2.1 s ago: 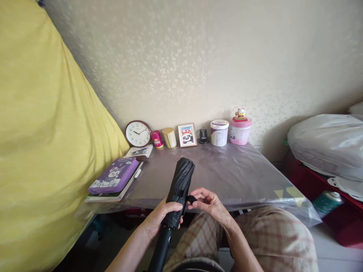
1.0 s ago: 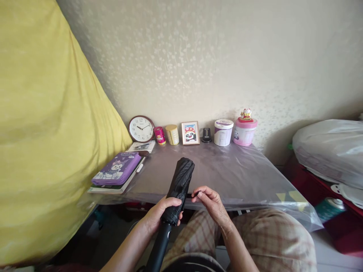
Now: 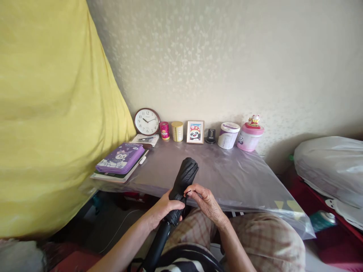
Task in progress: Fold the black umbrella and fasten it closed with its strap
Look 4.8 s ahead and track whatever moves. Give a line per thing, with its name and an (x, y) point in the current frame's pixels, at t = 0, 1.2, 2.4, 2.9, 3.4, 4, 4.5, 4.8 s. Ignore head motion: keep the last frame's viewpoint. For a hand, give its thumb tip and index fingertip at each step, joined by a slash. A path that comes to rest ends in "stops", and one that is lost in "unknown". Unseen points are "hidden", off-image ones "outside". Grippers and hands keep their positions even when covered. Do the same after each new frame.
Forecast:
black folding umbrella: (178, 197) (184, 196) (195, 187) (189, 176) (189, 178) stops
left hand: (184, 205)/(184, 196) (186, 200)/(186, 200) (194, 199)/(190, 192) (191, 187)/(186, 184) (183, 196)/(178, 181) (178, 199)/(179, 181) stops
right hand: (190, 193)/(184, 194) (197, 178)/(196, 175) (210, 162)/(209, 164) (211, 167)/(208, 169) (194, 173)/(192, 172) (183, 174)/(185, 171) (183, 172)/(185, 171) (182, 171)/(185, 171)

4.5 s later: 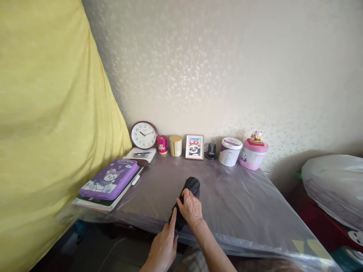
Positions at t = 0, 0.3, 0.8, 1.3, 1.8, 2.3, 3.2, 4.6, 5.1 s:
black folding umbrella: (184, 206) (184, 206) (183, 206) (182, 205) (184, 205) (179, 204) (176, 200) (187, 187) (189, 196)
left hand: (173, 235)/(174, 210) (173, 235)/(174, 210) (175, 232)/(174, 209) (174, 231)/(175, 208) (175, 231)/(174, 207) (170, 219)/(164, 206) (159, 217)/(160, 198) (176, 222)/(170, 223) unknown
right hand: (180, 198)/(182, 197) (179, 197)/(182, 197) (182, 196)/(182, 197) (187, 192)/(187, 197) (199, 205)/(191, 200) (217, 208)/(210, 205) (215, 211)/(208, 207) unknown

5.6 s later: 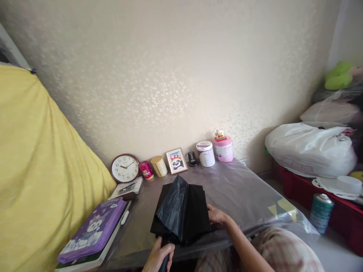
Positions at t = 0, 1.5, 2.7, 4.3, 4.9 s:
black folding umbrella: (179, 214) (182, 212) (184, 213) (185, 210) (199, 216)
left hand: (174, 244)/(171, 250) (179, 238)/(175, 232) (178, 234)/(179, 234) (176, 244)/(166, 229) (185, 251)/(177, 232)

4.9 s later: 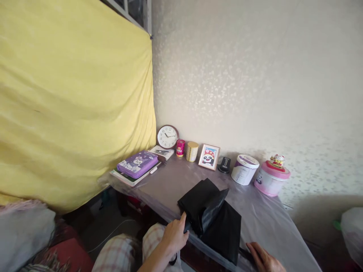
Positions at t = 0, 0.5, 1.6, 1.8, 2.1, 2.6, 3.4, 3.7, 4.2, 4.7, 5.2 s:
left hand: (185, 231)/(184, 212) (185, 234)/(187, 215) (188, 234)/(186, 211) (189, 234)/(188, 209) (190, 237)/(193, 217) (189, 237)/(187, 213) (189, 236)/(184, 206) (190, 236)/(183, 206) (190, 235)/(188, 208) (190, 234)/(190, 210) (189, 233)/(191, 212)
right hand: (253, 249)/(246, 245) (225, 180)/(225, 182) (213, 182)/(212, 182) (213, 182)/(212, 182) (210, 181)/(212, 184) (209, 185)/(211, 188) (216, 176)/(212, 181) (218, 190)/(212, 184) (220, 183)/(220, 183) (221, 180)/(219, 181) (206, 177)/(205, 179)

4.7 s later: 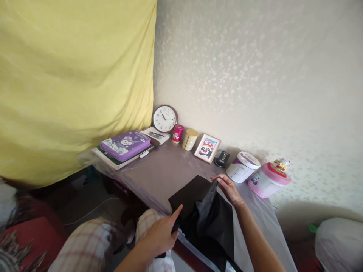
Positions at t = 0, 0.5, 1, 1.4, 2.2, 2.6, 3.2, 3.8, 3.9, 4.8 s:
black folding umbrella: (202, 218) (200, 215) (198, 216) (198, 217) (199, 217) (198, 217) (198, 215) (198, 216) (198, 216) (196, 213)
right hand: (219, 179)/(216, 179) (202, 172)/(201, 174) (198, 179)/(196, 180) (197, 181)/(195, 182) (200, 181)/(199, 182) (174, 203)/(170, 206) (227, 216)/(216, 209) (207, 190)/(203, 188) (201, 185)/(198, 183) (188, 184)/(186, 184)

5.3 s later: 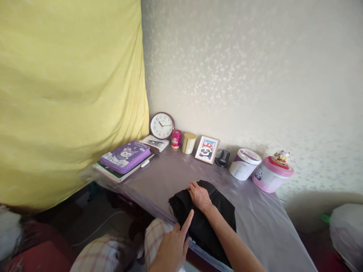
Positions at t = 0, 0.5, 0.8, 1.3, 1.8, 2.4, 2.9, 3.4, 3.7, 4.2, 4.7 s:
left hand: (186, 236)/(189, 212) (186, 236)/(189, 214) (186, 237)/(188, 214) (186, 237)/(187, 218) (186, 236)/(187, 214) (188, 235)/(187, 212) (187, 236)/(186, 212) (187, 235)/(185, 213) (188, 235)/(184, 213) (186, 235)/(179, 209) (187, 235)/(190, 210)
right hand: (191, 189)/(189, 191) (189, 195)/(189, 197) (200, 189)/(197, 191) (182, 207)/(181, 211) (212, 189)/(209, 186) (235, 220)/(226, 209) (231, 221)/(223, 217) (220, 197)/(213, 196) (199, 184)/(195, 183) (191, 187)/(188, 187) (191, 191)/(188, 189)

